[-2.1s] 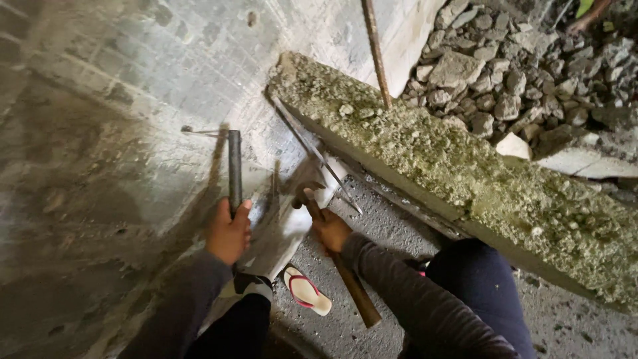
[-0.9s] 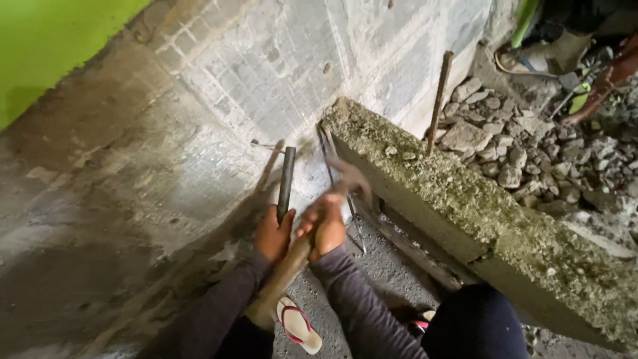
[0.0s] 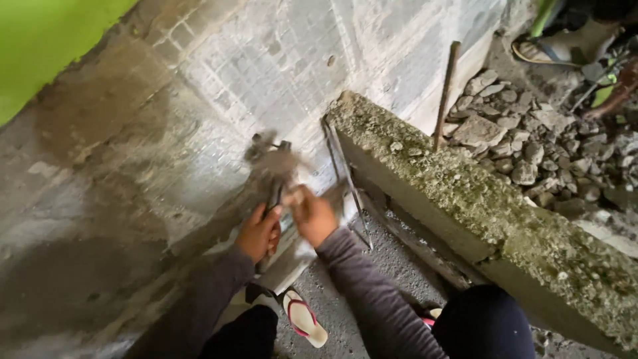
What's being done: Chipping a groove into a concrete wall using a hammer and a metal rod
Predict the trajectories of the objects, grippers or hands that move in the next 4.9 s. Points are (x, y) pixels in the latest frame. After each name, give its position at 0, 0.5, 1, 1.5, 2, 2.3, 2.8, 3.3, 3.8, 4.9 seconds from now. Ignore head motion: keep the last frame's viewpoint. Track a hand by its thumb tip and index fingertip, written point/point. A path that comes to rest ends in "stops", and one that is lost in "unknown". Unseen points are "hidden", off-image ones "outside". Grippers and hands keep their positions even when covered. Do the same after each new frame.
claw hammer with wooden handle: (311, 197) (320, 220) (366, 258) (364, 277) (360, 270) (356, 259) (334, 262) (317, 214) (358, 294) (384, 306)
dark metal rod with a spike: (273, 199) (263, 194) (268, 180) (261, 185) (268, 180) (264, 184) (270, 179) (268, 177) (283, 228) (349, 318)
left hand: (276, 211)/(277, 216) (260, 207)/(264, 226) (267, 205)/(257, 191) (257, 204)/(243, 204) (265, 200)/(249, 208) (265, 202)/(254, 211) (274, 197)/(266, 204) (270, 194)/(259, 199) (275, 252)/(270, 243) outside
right hand: (295, 200)/(294, 201) (312, 211)/(304, 227) (362, 239)/(364, 232) (355, 270)/(357, 259) (348, 269)/(352, 254) (346, 265)/(348, 260) (335, 255)/(334, 249) (318, 207)/(323, 205) (346, 286)/(347, 283) (375, 268)/(367, 277)

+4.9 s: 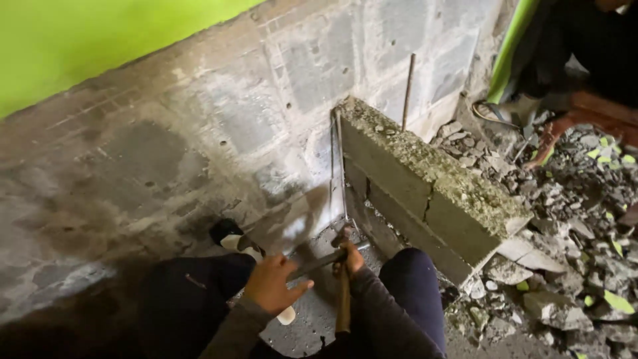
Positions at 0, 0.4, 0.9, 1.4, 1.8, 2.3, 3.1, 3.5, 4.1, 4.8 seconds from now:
claw hammer with wooden handle: (345, 274) (335, 265) (292, 256) (293, 253) (287, 255) (287, 240) (285, 207) (286, 216) (279, 212) (284, 239)
dark metal rod with a spike: (317, 264) (314, 255) (361, 218) (331, 199) (314, 155) (311, 159) (310, 152) (309, 159) (302, 160) (314, 161)
left hand: (308, 286)/(293, 275) (324, 311)/(311, 306) (294, 287)/(286, 288) (277, 301)/(275, 285) (269, 284)/(259, 279) (264, 262)/(248, 249) (264, 227)/(251, 224) (264, 230)/(247, 231) (249, 238)/(236, 235) (256, 259)/(246, 259)
right hand: (344, 242)/(337, 249) (341, 238)/(331, 230) (358, 198)/(354, 191) (327, 221)/(328, 213) (313, 170)/(311, 168) (307, 169)/(306, 163) (307, 168)/(306, 165) (307, 167)/(305, 161) (304, 180)/(305, 170) (310, 176)/(312, 178)

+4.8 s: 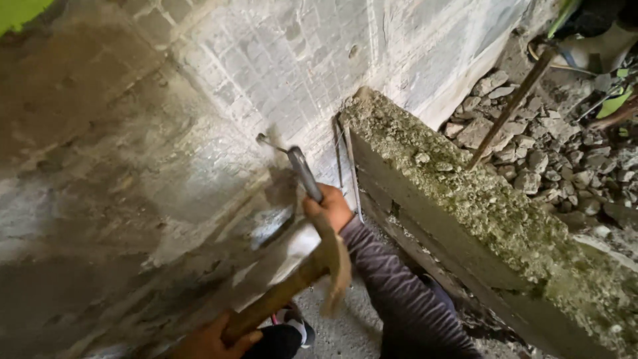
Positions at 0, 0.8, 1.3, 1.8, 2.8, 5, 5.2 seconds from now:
claw hammer with wooden handle: (286, 289) (271, 276) (270, 262) (287, 292) (291, 267) (361, 307) (362, 306)
dark metal rod with a spike: (307, 179) (300, 187) (305, 188) (309, 181) (312, 174) (357, 283) (362, 290)
left hand: (253, 337)/(241, 331) (245, 322)/(220, 302) (245, 305)/(225, 290) (259, 329)/(237, 300) (256, 297)/(242, 287) unknown
right hand: (305, 204)/(309, 208) (305, 188)/(314, 184) (308, 191)/(315, 186) (310, 187)/(313, 189) (313, 187)/(317, 184) (348, 299)/(349, 292) (349, 292)/(349, 287)

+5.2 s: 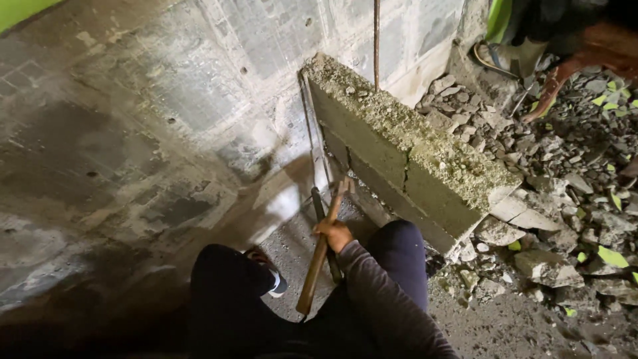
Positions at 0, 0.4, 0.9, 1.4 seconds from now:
claw hammer with wooden handle: (323, 242) (323, 242) (316, 249) (353, 220)
dark metal rod with a spike: (324, 229) (327, 234) (309, 218) (275, 161)
right hand: (313, 228)/(315, 228) (315, 227)/(315, 228) (311, 240)/(312, 237) (330, 228)/(344, 205)

